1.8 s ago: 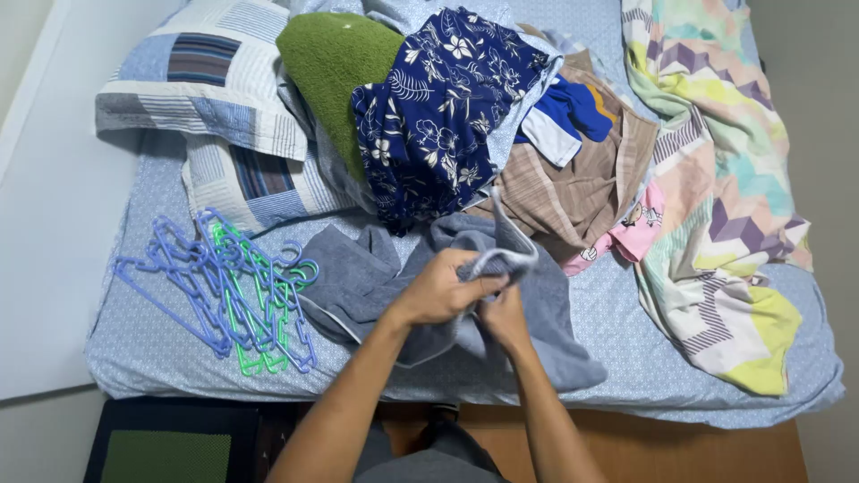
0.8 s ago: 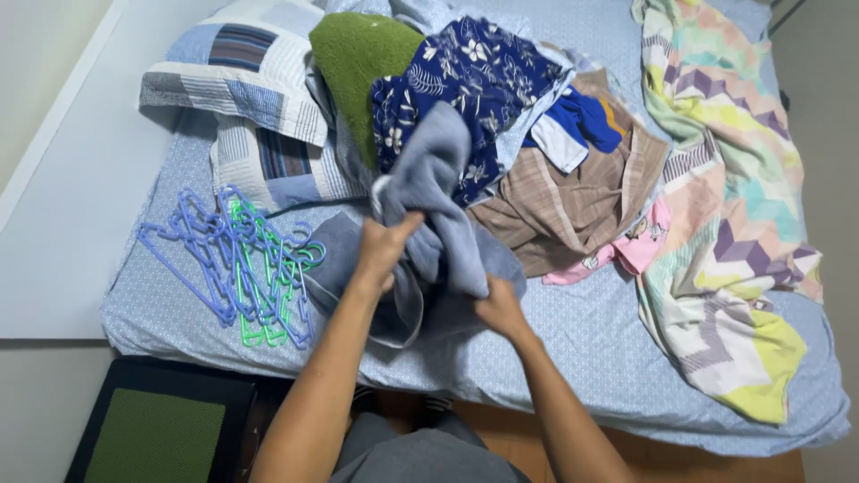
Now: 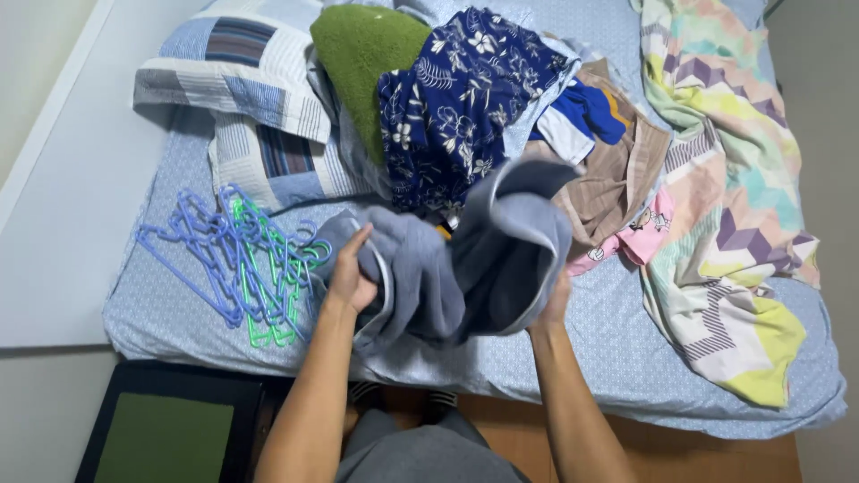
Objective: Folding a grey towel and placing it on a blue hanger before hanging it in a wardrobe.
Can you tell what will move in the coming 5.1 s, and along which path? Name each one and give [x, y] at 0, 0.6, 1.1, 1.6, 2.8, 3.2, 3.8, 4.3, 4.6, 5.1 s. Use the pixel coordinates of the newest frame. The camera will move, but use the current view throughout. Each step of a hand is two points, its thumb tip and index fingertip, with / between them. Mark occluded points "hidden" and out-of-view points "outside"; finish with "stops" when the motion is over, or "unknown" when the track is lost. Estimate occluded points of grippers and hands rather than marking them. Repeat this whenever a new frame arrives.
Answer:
grey towel: [446, 275] [422, 268] [429, 240] [448, 225] [460, 225] [477, 217] [472, 257] [448, 275] [444, 272] [453, 271]
left hand: [371, 226]/[401, 225] [428, 275]/[430, 243] [317, 189]/[322, 179] [367, 184]/[369, 162] [194, 190]/[204, 198] [238, 168]/[196, 117] [364, 246]/[368, 234] [322, 318]/[324, 301] [301, 281]/[293, 288] [281, 269]/[271, 265]
right hand: [554, 251]/[520, 230] [448, 281]/[453, 279] [573, 208]/[568, 188] [558, 215]/[563, 174] [769, 160]/[764, 154] [845, 140]/[808, 125] [593, 189]/[598, 164] [561, 212]/[573, 199] [579, 237]/[591, 233] [637, 236]/[652, 235]

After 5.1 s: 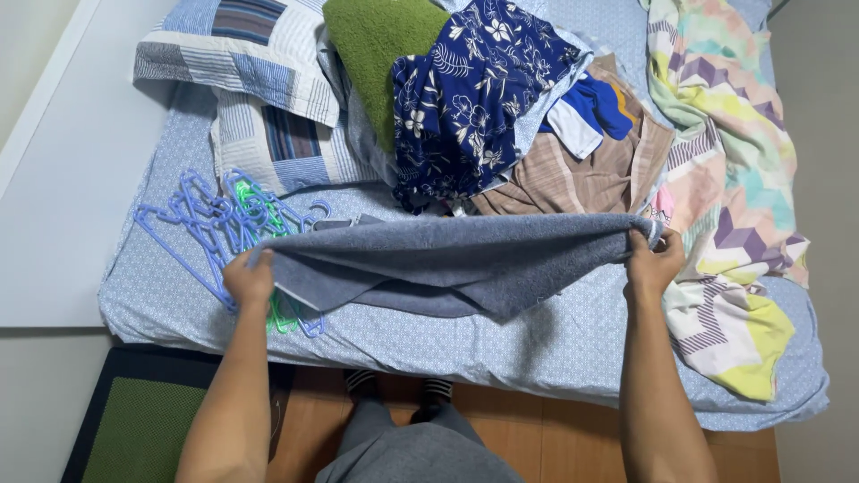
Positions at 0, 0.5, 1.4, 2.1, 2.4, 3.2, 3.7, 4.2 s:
grey towel: [450, 262] [444, 268] [456, 226] [460, 261] [445, 266] [443, 260] [440, 267] [432, 287]
left hand: [273, 256]/[262, 252] [405, 279]/[401, 265] [243, 190]/[236, 191] [370, 219]/[368, 225] [410, 243]/[401, 249] [435, 264]/[445, 271] [428, 288]/[432, 278] [421, 330]/[435, 327]
right hand: [633, 230]/[649, 230] [505, 250]/[520, 238] [715, 180]/[734, 169] [563, 217]/[571, 211] [503, 237]/[512, 251] [440, 284]/[442, 266] [442, 287]/[439, 278] [455, 269]/[453, 254]

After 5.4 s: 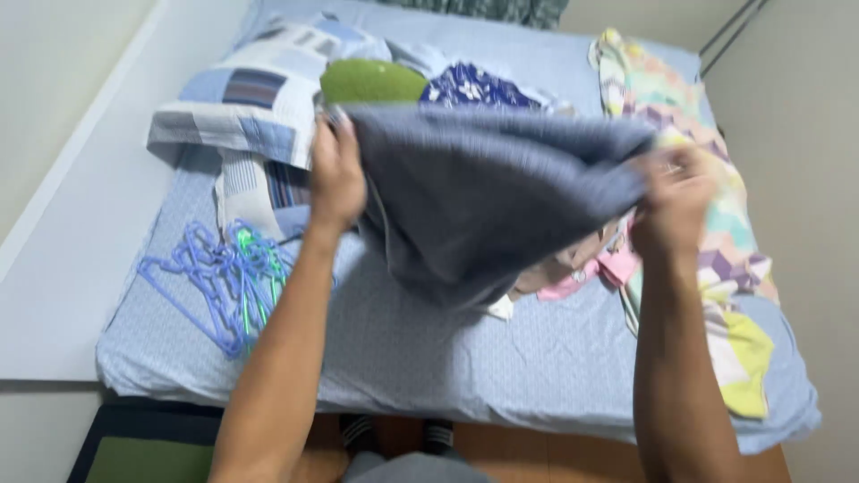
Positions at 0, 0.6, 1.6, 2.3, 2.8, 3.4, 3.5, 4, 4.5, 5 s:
grey towel: [476, 195] [467, 174] [493, 147] [493, 151] [419, 336] [421, 322] [420, 321] [419, 320] [413, 311] [417, 310]
left hand: [343, 117]/[347, 100] [306, 74]/[329, 93] [331, 36]/[341, 58] [332, 54]/[338, 76] [346, 376]/[345, 370] [367, 332]/[363, 349] [368, 342]/[359, 351] [380, 357]/[360, 338] [353, 330]/[351, 332] [395, 384]/[411, 369]
right hand: [635, 158]/[650, 158] [646, 153]/[637, 132] [745, 116]/[733, 95] [722, 104]/[732, 71] [507, 412]/[499, 407] [475, 332]/[474, 328] [467, 328]/[465, 324] [468, 338]/[467, 319] [489, 323]/[498, 314] [391, 352]/[397, 351]

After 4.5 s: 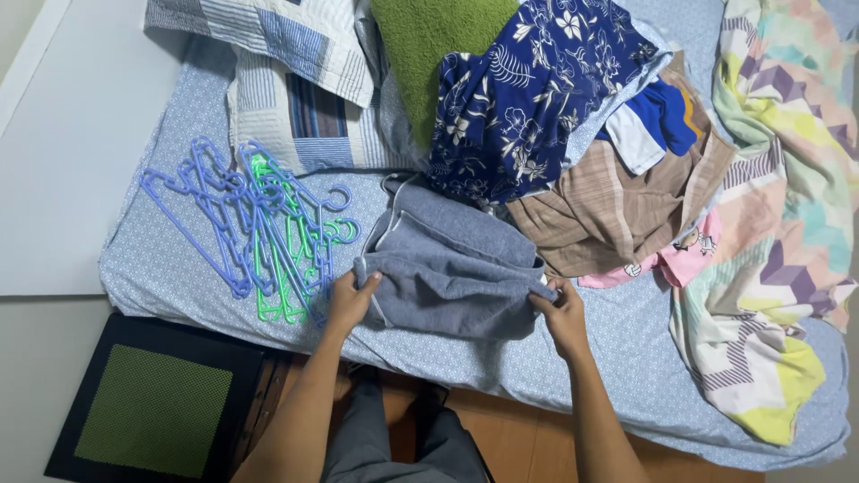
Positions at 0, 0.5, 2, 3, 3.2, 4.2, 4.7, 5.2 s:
grey towel: [450, 266] [454, 266] [479, 267] [478, 278] [482, 273] [523, 297] stops
left hand: [378, 275]/[375, 275] [419, 344]/[438, 332] [285, 257]/[306, 262] [422, 313]/[418, 304] [386, 297]/[373, 297] [491, 353]/[487, 355] [466, 321]/[471, 311] [467, 302]/[476, 286]
right hand: [535, 295]/[547, 287] [419, 309]/[425, 305] [674, 342]/[666, 343] [453, 351]/[456, 325] [470, 353]/[469, 343] [486, 301]/[492, 287] [488, 307]/[483, 307] [507, 288]/[509, 285]

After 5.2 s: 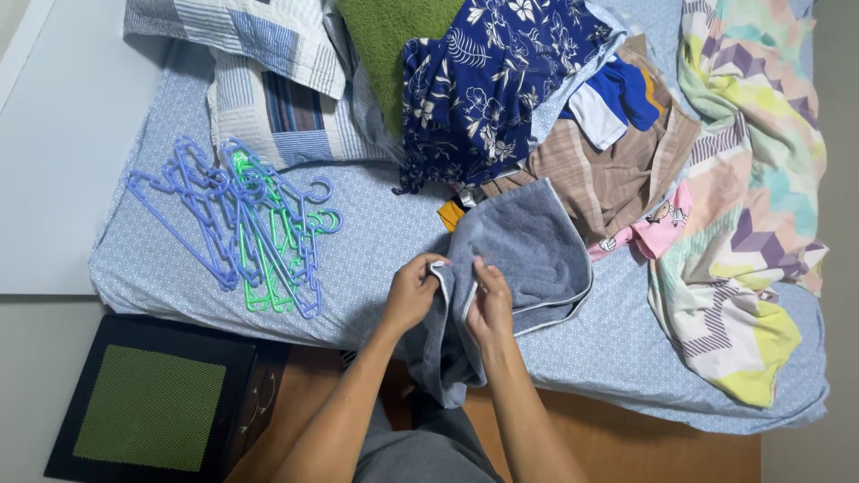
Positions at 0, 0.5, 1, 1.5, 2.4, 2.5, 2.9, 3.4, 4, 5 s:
grey towel: [494, 275] [491, 278] [489, 277] [482, 282] [493, 280] [491, 277] [483, 278] [487, 275] [475, 268] [456, 276]
left hand: [441, 278]/[448, 262] [435, 254]/[438, 240] [447, 264]/[452, 239] [450, 256]/[450, 233] [429, 240]/[424, 233] [424, 230]/[416, 226] [427, 228]/[418, 222] [429, 221]/[420, 216] [397, 209]/[388, 205] [429, 244]/[422, 250]
right hand: [479, 263]/[481, 261] [460, 271]/[472, 249] [469, 249]/[474, 229] [464, 253]/[457, 237] [433, 260]/[449, 245] [430, 268]/[450, 258] [459, 280]/[458, 261] [423, 276]/[442, 265] [446, 292]/[459, 282] [437, 234]/[436, 239]

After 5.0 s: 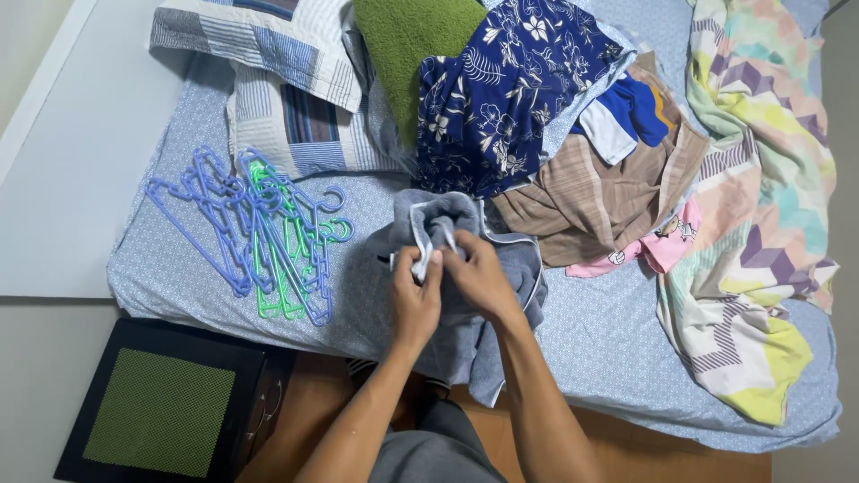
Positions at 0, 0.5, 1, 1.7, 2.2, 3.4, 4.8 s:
grey towel: [463, 284] [463, 273] [466, 285] [464, 282] [463, 284] [462, 297] [466, 302]
left hand: [437, 253]/[430, 259] [408, 220]/[397, 237] [419, 243]/[411, 240] [451, 288]/[453, 272] [448, 285]/[445, 261] [440, 282]/[443, 264] [438, 274]/[451, 264]
right hand: [446, 243]/[444, 248] [410, 323]/[433, 278] [500, 262]/[494, 257] [492, 252]/[488, 250] [468, 283]/[480, 243] [468, 280]/[465, 281] [458, 282]/[459, 269]

